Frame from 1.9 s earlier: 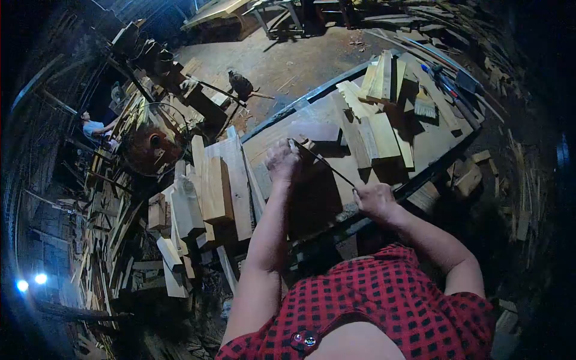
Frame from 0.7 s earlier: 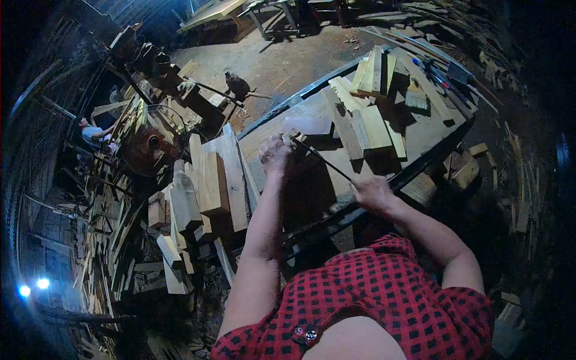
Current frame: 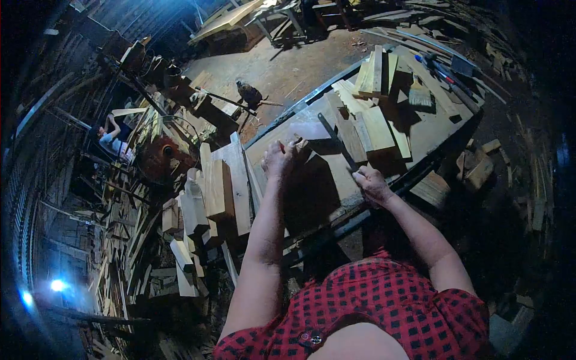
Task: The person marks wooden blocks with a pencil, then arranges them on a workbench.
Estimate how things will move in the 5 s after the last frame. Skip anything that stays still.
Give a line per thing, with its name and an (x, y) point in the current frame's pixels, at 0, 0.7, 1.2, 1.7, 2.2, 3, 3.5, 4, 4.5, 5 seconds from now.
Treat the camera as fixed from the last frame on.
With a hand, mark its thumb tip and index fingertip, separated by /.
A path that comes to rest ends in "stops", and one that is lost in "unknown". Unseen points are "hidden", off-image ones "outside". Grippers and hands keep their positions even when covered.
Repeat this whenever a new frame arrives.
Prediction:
long flat metal file: (338, 144) (342, 140) (341, 140) (341, 140) (341, 139) (295, 140) (295, 142) (293, 142) (312, 160) (307, 154)
left hand: (291, 145)/(281, 149) (290, 169)/(280, 160) (294, 170)/(285, 168) (284, 167)/(272, 156) (286, 144)/(281, 145) stops
right hand: (354, 175)/(359, 178) (358, 171)/(361, 178) (358, 171)/(362, 178) (357, 171)/(360, 179) (357, 171)/(361, 178) (314, 160)/(322, 159) (319, 164)/(324, 163) (320, 165)/(324, 164) (340, 188)/(347, 188) (332, 178)/(338, 178)

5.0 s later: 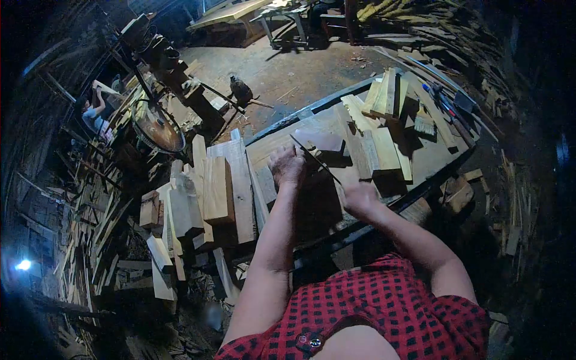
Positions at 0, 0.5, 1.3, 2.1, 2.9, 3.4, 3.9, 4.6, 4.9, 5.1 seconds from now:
long flat metal file: (321, 165) (299, 143) (323, 165) (325, 168) (299, 143) (326, 166) (334, 176) (330, 172) (297, 141) (327, 169)
right hand: (344, 192)/(349, 193) (322, 170)/(327, 172) (346, 196)/(350, 197) (349, 197)/(355, 199) (322, 167)/(326, 167) (350, 195)/(353, 193) (359, 203)/(361, 203) (356, 201)/(358, 202) (319, 166)/(320, 164) (351, 197)/(353, 195)

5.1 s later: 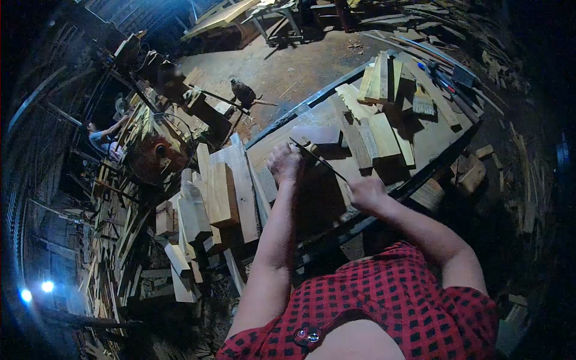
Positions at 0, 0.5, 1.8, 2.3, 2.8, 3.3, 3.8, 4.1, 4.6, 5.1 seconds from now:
long flat metal file: (323, 163) (300, 138) (354, 155) (353, 154) (353, 155) (354, 155) (355, 154) (354, 155) (319, 146) (304, 148)
small grooved wooden block: (304, 149) (305, 153) (294, 145) (285, 164) (290, 152) (296, 160) (299, 155) stops
left hand: (293, 148)/(287, 149) (294, 147)/(288, 149) (296, 145)/(293, 147) (272, 150)/(295, 152) (290, 153)/(287, 152) (294, 150)/(297, 149) (295, 156)/(294, 156) (294, 153)/(289, 153) (290, 151)/(282, 150) (290, 151)/(283, 151)
right hand: (350, 188)/(352, 186) (321, 161)/(325, 161) (369, 177)/(372, 184) (368, 176)/(372, 181) (367, 177)/(371, 181) (368, 178)/(371, 184) (370, 178)/(373, 184) (368, 178)/(372, 183) (342, 175)/(346, 174) (323, 170)/(330, 166)

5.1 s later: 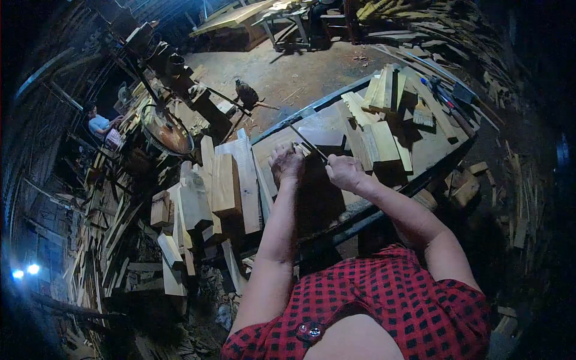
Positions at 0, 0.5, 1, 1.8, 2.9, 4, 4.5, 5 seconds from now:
long flat metal file: (311, 146) (311, 147) (317, 151) (301, 139) (326, 160) (319, 152) (302, 139) (362, 151)
right hand: (328, 167)/(334, 165) (333, 171)/(337, 170) (338, 173)/(341, 175) (318, 155)/(321, 157) (353, 186)/(356, 187) (340, 176)/(344, 178) (317, 154)/(321, 157) (383, 184)/(387, 189)

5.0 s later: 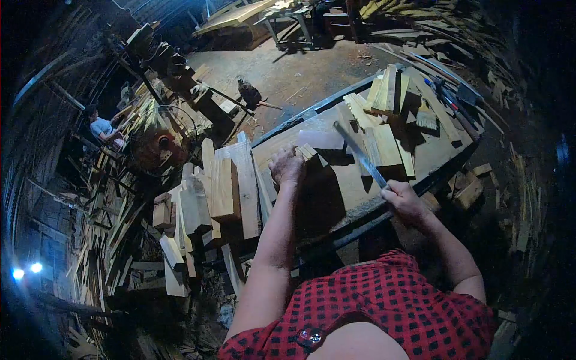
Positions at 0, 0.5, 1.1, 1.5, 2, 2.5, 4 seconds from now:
long flat metal file: (362, 157) (360, 151) (363, 150) (361, 150) (366, 150) (361, 150) (308, 151)
right hand: (383, 192)/(387, 196) (370, 182)/(373, 186) (371, 179)/(373, 185) (369, 179)/(370, 183) (370, 178)/(369, 184) (365, 185)/(366, 184) (326, 173)/(333, 174)

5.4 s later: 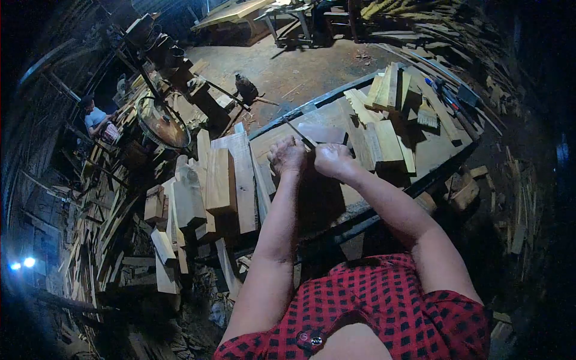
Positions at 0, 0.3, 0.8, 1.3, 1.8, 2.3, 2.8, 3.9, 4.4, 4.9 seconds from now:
long flat metal file: (302, 136) (324, 157) (323, 155) (304, 137) (301, 134) (314, 144) (328, 160) (305, 136) (364, 168) (364, 166)
right hand: (322, 156)/(324, 156) (351, 187)/(354, 190) (347, 182)/(352, 184) (323, 159)/(326, 160) (318, 153)/(320, 154) (336, 168)/(339, 167) (350, 185)/(355, 185) (324, 161)/(326, 162) (381, 200)/(384, 205) (377, 196)/(379, 203)

